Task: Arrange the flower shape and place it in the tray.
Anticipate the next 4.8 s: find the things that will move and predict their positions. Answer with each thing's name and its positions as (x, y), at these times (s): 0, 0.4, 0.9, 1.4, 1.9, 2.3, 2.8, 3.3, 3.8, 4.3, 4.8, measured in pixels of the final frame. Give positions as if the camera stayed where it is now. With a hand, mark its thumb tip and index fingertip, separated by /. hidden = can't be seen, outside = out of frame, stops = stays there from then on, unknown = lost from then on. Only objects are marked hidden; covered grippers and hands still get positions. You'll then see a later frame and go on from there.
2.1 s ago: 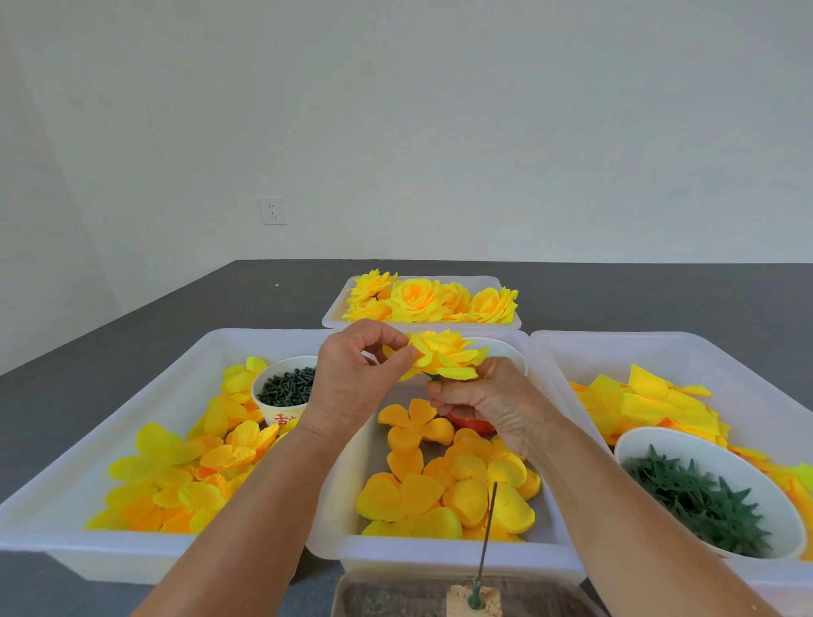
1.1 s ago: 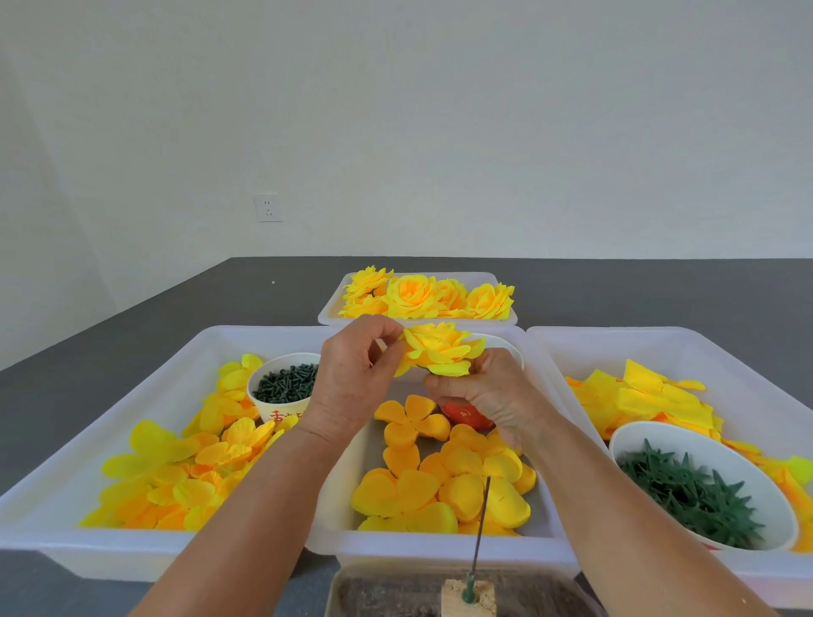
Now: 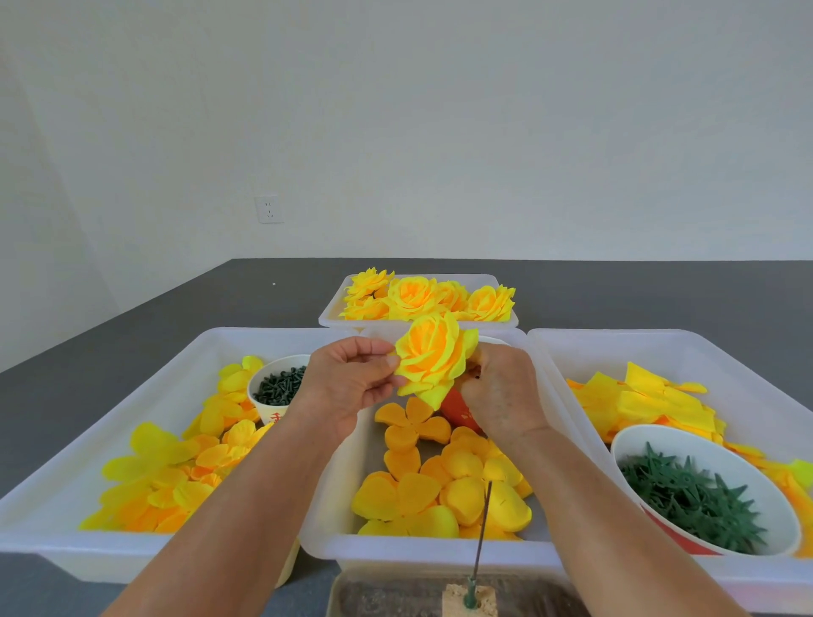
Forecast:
yellow artificial rose: (433, 356) (433, 358) (442, 336) (444, 335) (447, 335) (435, 351) (426, 362) (474, 304) (486, 257) (468, 278) (466, 274)
left hand: (395, 363)/(394, 351) (391, 360)/(392, 341) (377, 339)/(384, 320) (402, 348)/(406, 359) (391, 320)/(404, 347) (393, 326)/(392, 353) (383, 335)/(395, 344) (387, 342)/(405, 362) (399, 352)/(413, 376) (412, 350)/(424, 372) (418, 342)/(426, 368)
right hand: (455, 359)/(453, 360) (441, 364)/(441, 372) (447, 350)/(442, 346) (451, 349)/(448, 353) (444, 352)/(451, 361) (438, 365)/(438, 368) (430, 371)/(426, 371) (464, 328)/(474, 332) (473, 279)/(485, 289) (465, 295)/(472, 304) (471, 285)/(475, 293)

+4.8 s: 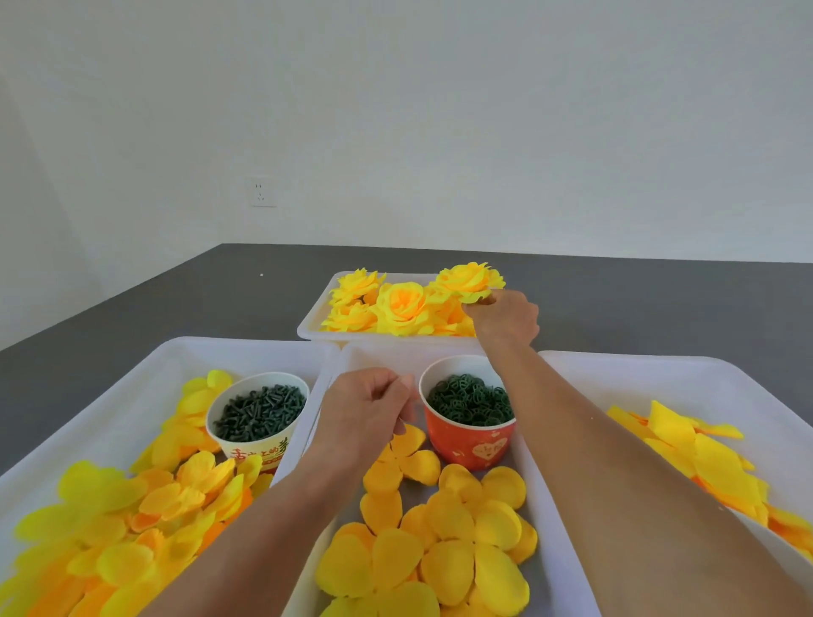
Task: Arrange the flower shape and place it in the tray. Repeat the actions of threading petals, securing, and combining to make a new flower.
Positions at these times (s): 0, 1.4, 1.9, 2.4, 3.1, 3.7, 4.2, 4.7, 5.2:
yellow artificial rose: (467, 281) (458, 304) stops
left hand: (404, 375)/(412, 407) (369, 394)/(365, 427) (281, 438)/(289, 471) (147, 447)/(166, 468) (195, 465)/(204, 485) (175, 521)/(177, 470) (194, 492)/(186, 487) (186, 488)/(183, 489) (135, 421)/(140, 434)
right hand: (472, 295)/(477, 303) (448, 356)/(445, 336) (434, 453)/(440, 476) (348, 459)/(351, 483) (368, 477)/(373, 511) (256, 410)/(257, 442) (238, 427)/(235, 450) (237, 439)/(236, 456) (235, 444)/(235, 456)

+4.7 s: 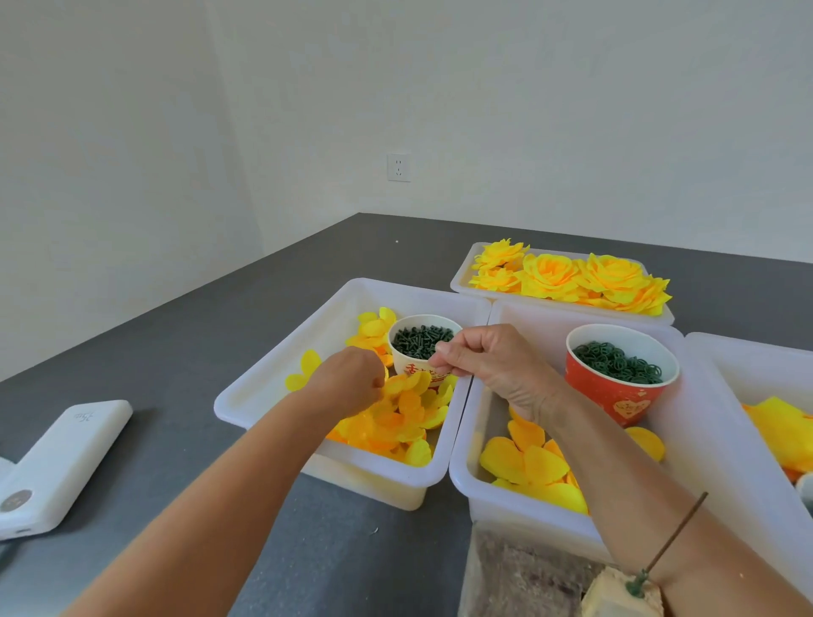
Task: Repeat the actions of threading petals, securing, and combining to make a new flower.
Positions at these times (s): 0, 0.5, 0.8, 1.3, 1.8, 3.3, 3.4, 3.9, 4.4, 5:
orange-yellow fabric petal layer: hidden (364, 347) (432, 326) (438, 355) (434, 357) (432, 349) (426, 348) (427, 357) (416, 358) (423, 364)
left hand: (377, 384)/(372, 385) (357, 326)/(358, 336) (406, 314)/(410, 321) (431, 363)/(424, 361) (442, 366)/(428, 337) (426, 323)/(433, 335) (422, 321)/(434, 335) (445, 354)/(436, 350) (434, 346)/(431, 338) (435, 345)/(430, 347)
right hand: (438, 346)/(432, 360) (437, 349)/(432, 360) (444, 326)/(432, 325) (441, 351)/(449, 359) (440, 346)/(439, 352) (446, 336)/(451, 339) (442, 337)/(442, 345) (447, 343)/(453, 355) (432, 342)/(439, 354) (443, 349)/(446, 353)

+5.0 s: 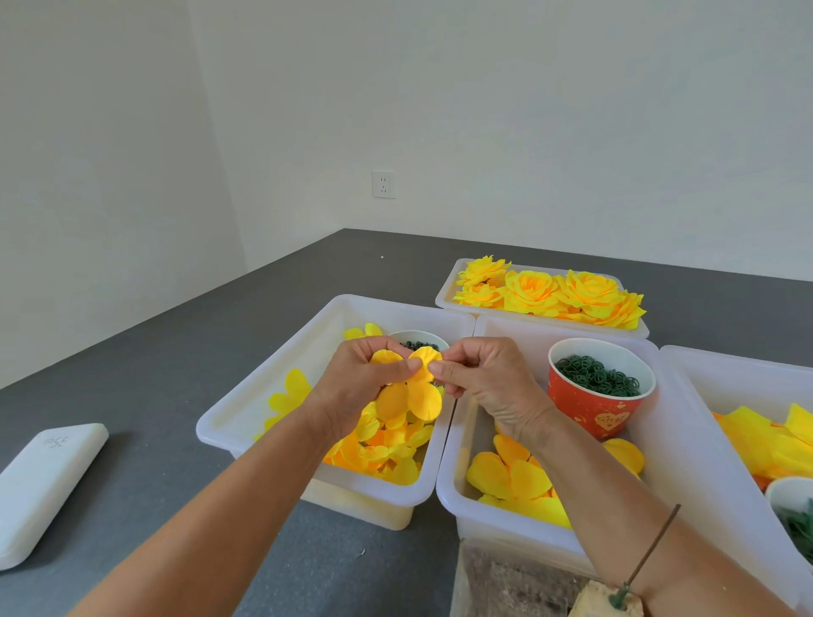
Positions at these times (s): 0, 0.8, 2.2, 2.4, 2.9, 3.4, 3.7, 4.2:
left hand: (421, 362)/(416, 364) (423, 366)/(415, 345) (416, 368)/(422, 372) (433, 370)/(432, 364) (424, 357)/(432, 369) (420, 354)/(423, 367) (417, 350)/(417, 360) (415, 350)/(423, 362)
right hand: (429, 366)/(432, 369) (427, 363)/(429, 369) (424, 370)/(421, 370) (430, 367)/(431, 369) (433, 356)/(432, 355) (429, 341)/(426, 360) (419, 357)/(423, 364) (424, 361)/(422, 364)

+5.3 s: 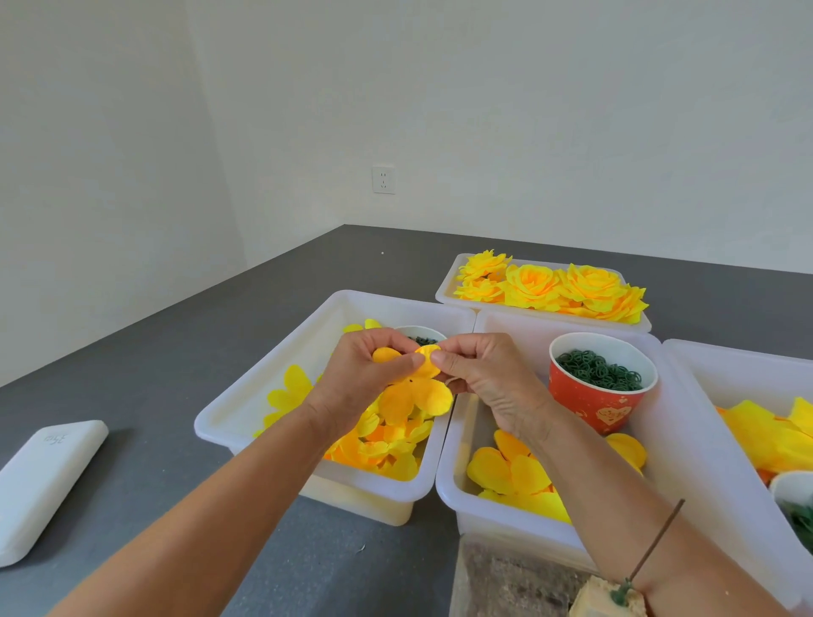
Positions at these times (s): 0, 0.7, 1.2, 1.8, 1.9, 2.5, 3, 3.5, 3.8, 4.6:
orange-yellow fabric petal layer: (413, 379) (415, 371) (425, 387) (409, 358) (406, 359) (409, 378) (417, 377) (399, 367) (404, 381) (406, 387)
left hand: (423, 359)/(422, 360) (418, 352)/(418, 362) (427, 350)/(435, 360) (413, 340)/(409, 346) (423, 345)/(419, 352) (425, 360)/(419, 368) (425, 352)/(424, 355) (411, 347)/(419, 352) (412, 361)/(414, 367) (412, 354)/(416, 356)
right hand: (428, 357)/(424, 359) (423, 341)/(430, 365) (425, 356)/(452, 379) (427, 354)/(427, 365) (426, 352)/(423, 362) (424, 355)/(436, 372) (426, 350)/(428, 358) (424, 354)/(420, 358) (423, 358)/(418, 364) (413, 355)/(424, 375)

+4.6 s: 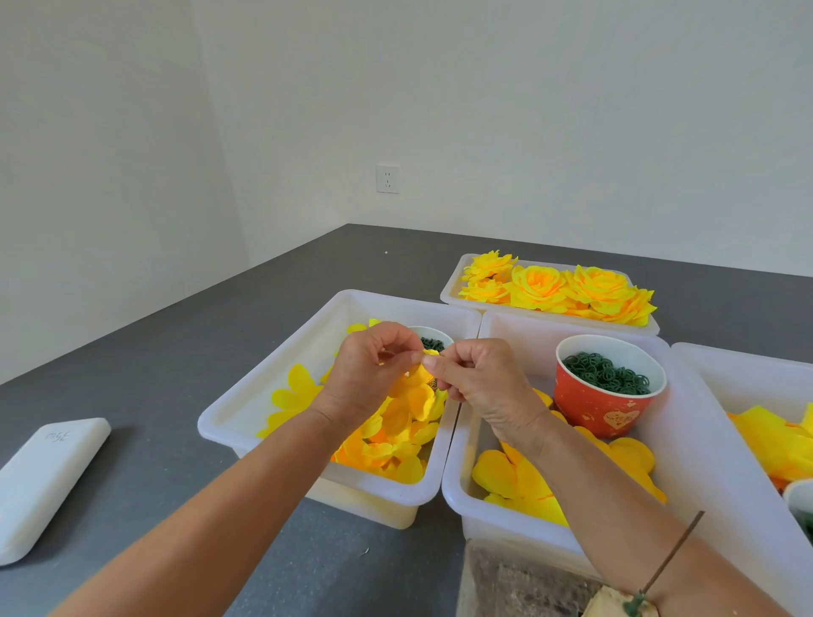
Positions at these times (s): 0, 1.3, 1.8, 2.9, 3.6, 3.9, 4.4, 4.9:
orange-yellow fabric petal layer: (412, 388) (416, 370) (419, 361) (415, 358) (377, 347) (374, 383) (379, 412) (379, 412)
lemon-yellow fabric petal layer: hidden hidden (436, 357) (444, 357) (441, 374) (424, 363) (425, 366) (418, 362)
left hand: (418, 355)/(422, 357) (406, 344)/(407, 334) (407, 356)/(404, 326) (420, 361)/(415, 363) (377, 348)/(372, 359) (373, 369)/(364, 376) (428, 354)/(430, 354) (408, 350)/(406, 356)
right hand: (419, 356)/(430, 377) (435, 359)/(437, 365) (431, 363)/(442, 354) (433, 352)/(435, 345) (440, 370)/(447, 369) (424, 362)/(423, 357) (422, 363)/(427, 363) (428, 352)/(445, 366)

